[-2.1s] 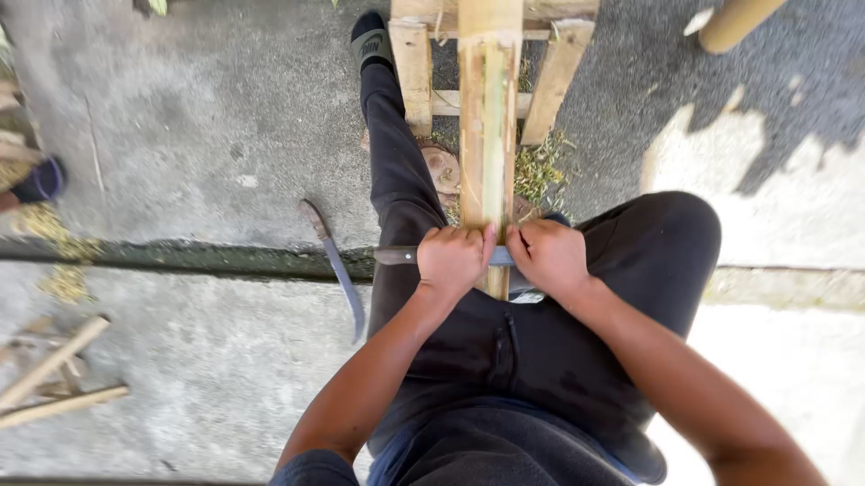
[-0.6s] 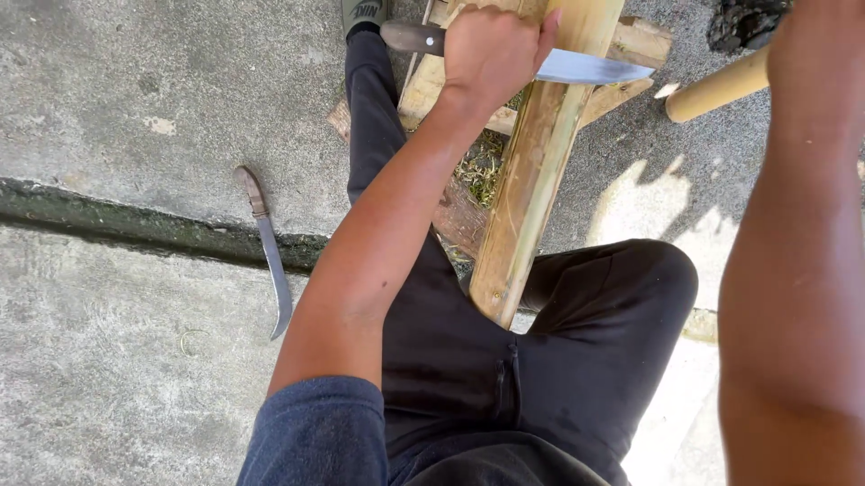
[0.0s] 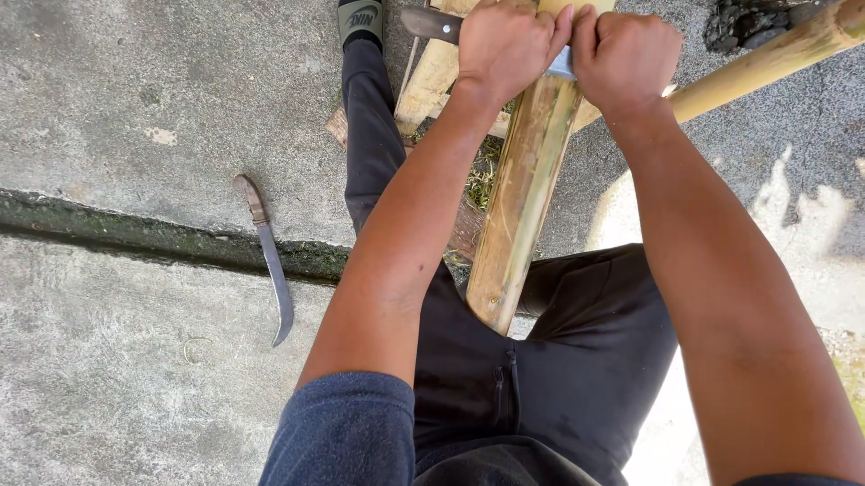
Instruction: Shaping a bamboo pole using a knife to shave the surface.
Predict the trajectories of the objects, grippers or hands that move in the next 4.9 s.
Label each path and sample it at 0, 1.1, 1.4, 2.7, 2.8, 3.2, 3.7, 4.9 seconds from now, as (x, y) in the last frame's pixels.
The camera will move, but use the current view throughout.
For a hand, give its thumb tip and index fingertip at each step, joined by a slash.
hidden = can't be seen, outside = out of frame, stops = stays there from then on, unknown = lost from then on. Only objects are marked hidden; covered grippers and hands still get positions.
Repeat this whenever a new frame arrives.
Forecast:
straight knife with dark wooden handle: (530, 51) (518, 122) (508, 160) (537, 81) (538, 81) (534, 85) (535, 86) (533, 102)
left hand: (571, 11)/(532, 45) (553, 87)/(523, 115) (538, 132)/(512, 159) (571, 45)/(538, 74) (571, 44)/(540, 74) (571, 45)/(537, 81) (573, 50)/(541, 83) (564, 73)/(528, 111)
right hand: (594, 16)/(602, 56) (578, 88)/(589, 123) (564, 134)/(573, 163) (612, 55)/(611, 85) (611, 55)/(611, 86) (611, 57)/(611, 93) (613, 59)/(612, 92) (598, 76)/(604, 116)

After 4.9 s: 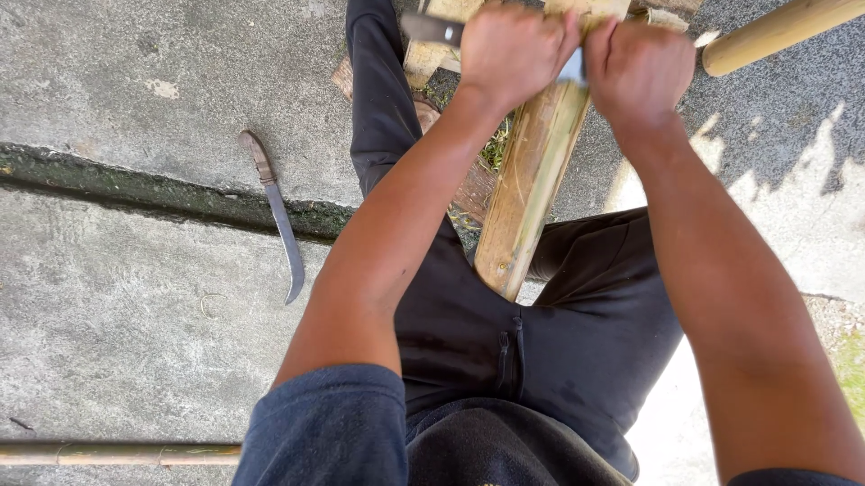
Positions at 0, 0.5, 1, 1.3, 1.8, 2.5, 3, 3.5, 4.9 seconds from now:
straight knife with dark wooden handle: (538, 55) (540, 28) (543, 36) (532, 77) (540, 56) (523, 104) (516, 117) (500, 194) outside
left hand: (572, 21)/(532, 65) outside/(544, 20) (576, 7)/(549, 28) (566, 39)/(532, 73) (580, 16)/(544, 50) (552, 77)/(520, 105) (547, 85)/(518, 112) (524, 171)/(499, 193) outside
right hand: (609, 25)/(614, 71) outside/(615, 32) (615, 6)/(619, 40) (605, 47)/(606, 83) (619, 29)/(618, 61) (582, 81)/(589, 113) (581, 87)/(585, 119) (553, 173)/(560, 199) outside/(632, 11)

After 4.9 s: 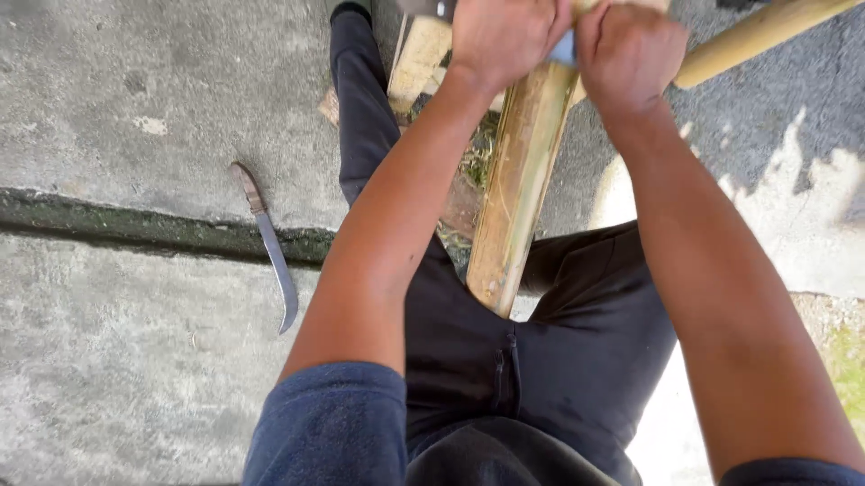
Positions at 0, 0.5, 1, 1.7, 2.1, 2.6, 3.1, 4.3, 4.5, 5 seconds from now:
straight knife with dark wooden handle: (532, 35) (531, 35) (530, 32) (528, 38) (517, 101) (494, 230) (510, 105) (495, 207) (484, 273) (513, 129)
right hand: (602, 12)/(606, 47) (604, 3)/(607, 41) (603, 3)/(608, 39) (596, 9)/(604, 43) (581, 70)/(589, 102) (543, 207)/(556, 232) (572, 72)/(585, 104) (543, 182)/(555, 207) (527, 247)/(540, 269) (568, 97)/(578, 126)

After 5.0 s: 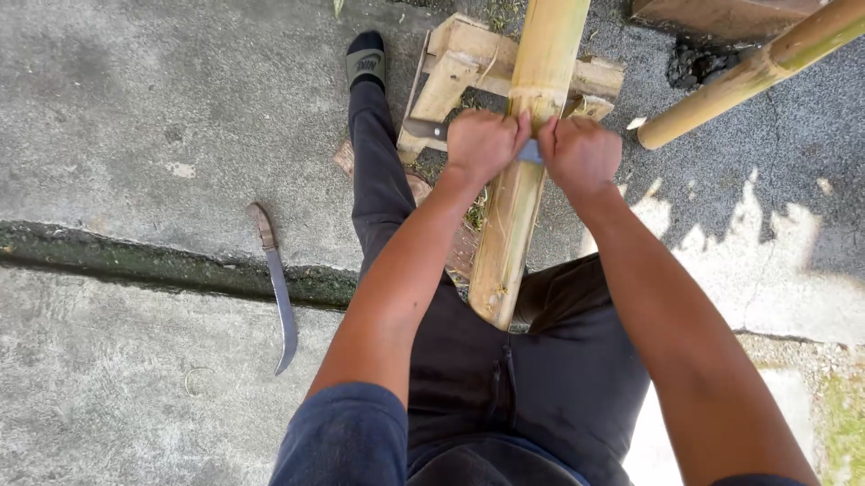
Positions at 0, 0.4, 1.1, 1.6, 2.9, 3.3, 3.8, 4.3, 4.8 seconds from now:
straight knife with dark wooden handle: (506, 144) (505, 142) (504, 156) (502, 151) (494, 200) (501, 173) (500, 183) (499, 193) (496, 225)
left hand: (526, 115)/(506, 143) (524, 112)/(503, 139) (521, 126)/(501, 153) (517, 126)/(498, 153) (514, 171)/(492, 191) (520, 146)/(499, 168) (520, 164)/(499, 181) (520, 176)/(498, 193) (516, 200)/(493, 217)
right hand: (549, 119)/(558, 143) (549, 114)/(556, 138) (546, 131)/(555, 153) (542, 131)/(550, 154) (535, 175)/(545, 194) (542, 153)/(552, 174) (544, 168)/(551, 189) (543, 179)/(551, 202) (539, 201)/(547, 222)

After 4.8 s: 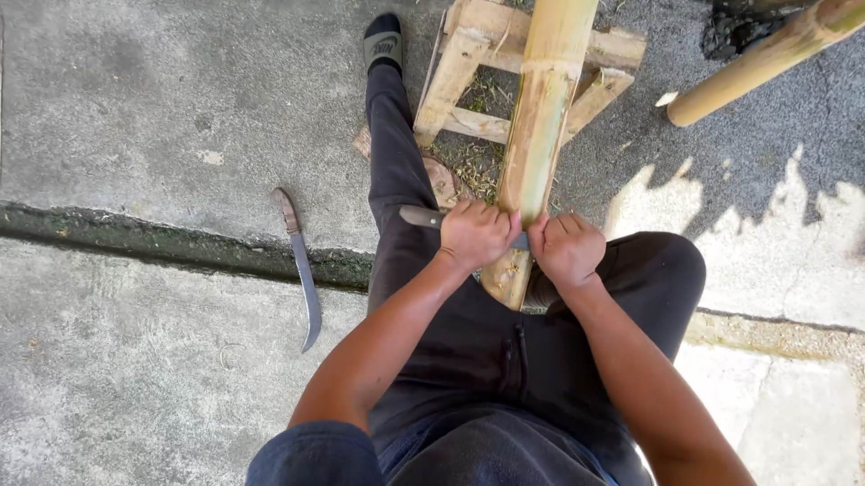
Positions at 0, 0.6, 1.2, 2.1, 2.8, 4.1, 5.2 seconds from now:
straight knife with dark wooden handle: (499, 234) (501, 235) (501, 234) (489, 215) (481, 221) (625, 167) (569, 123)
left hand: (518, 209)/(496, 226) (526, 207)/(502, 221) (526, 207)/(501, 221) (507, 185)/(488, 205) (499, 203)/(482, 216) (569, 116)/(537, 64) (528, 64)/(515, 49)
right hand: (543, 208)/(551, 230) (547, 208)/(553, 230) (546, 208)/(550, 228) (533, 184)/(541, 205) (524, 206)/(533, 224) (600, 169)/(599, 180) (551, 142)/(597, 147)

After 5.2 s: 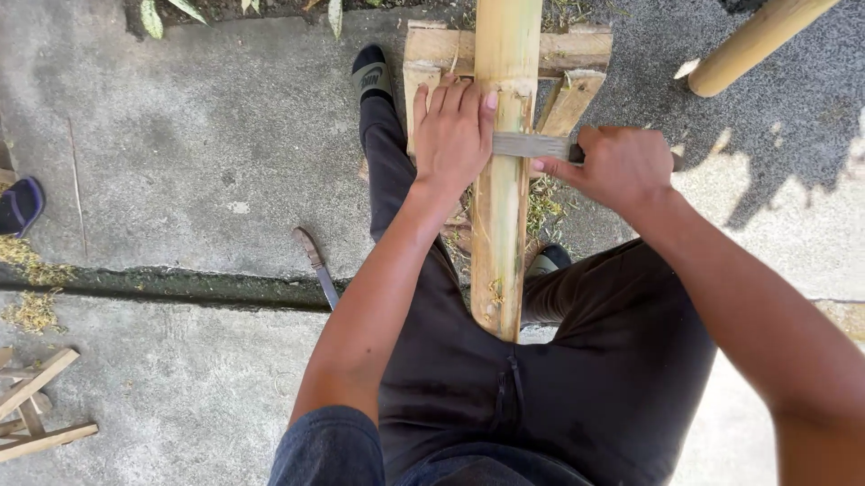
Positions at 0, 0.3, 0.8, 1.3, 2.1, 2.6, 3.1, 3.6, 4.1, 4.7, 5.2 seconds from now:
straight knife with dark wooden handle: (551, 147) (552, 127) (552, 123) (553, 126) (550, 147) (544, 121) (540, 122) (629, 106) (638, 110) stops
left hand: (488, 98)/(474, 84) (485, 72)/(477, 74) (485, 73)/(480, 63) (492, 68)/(483, 54) (454, 116)/(440, 91) (490, 71)/(480, 61) (494, 67)/(473, 39) (564, 188)/(538, 164) (531, 237)/(524, 225) (430, 216)/(419, 220) (477, 239)/(469, 237)
right hand: (536, 169)/(595, 162) (532, 149)/(597, 150) (531, 147)/(594, 148) (531, 143)/(596, 146) (541, 157)/(581, 183) (523, 143)/(585, 145) (520, 139)/(579, 148) (648, 102)/(614, 155) (612, 104)/(623, 136) (613, 100)/(625, 127) (609, 99)/(621, 125)

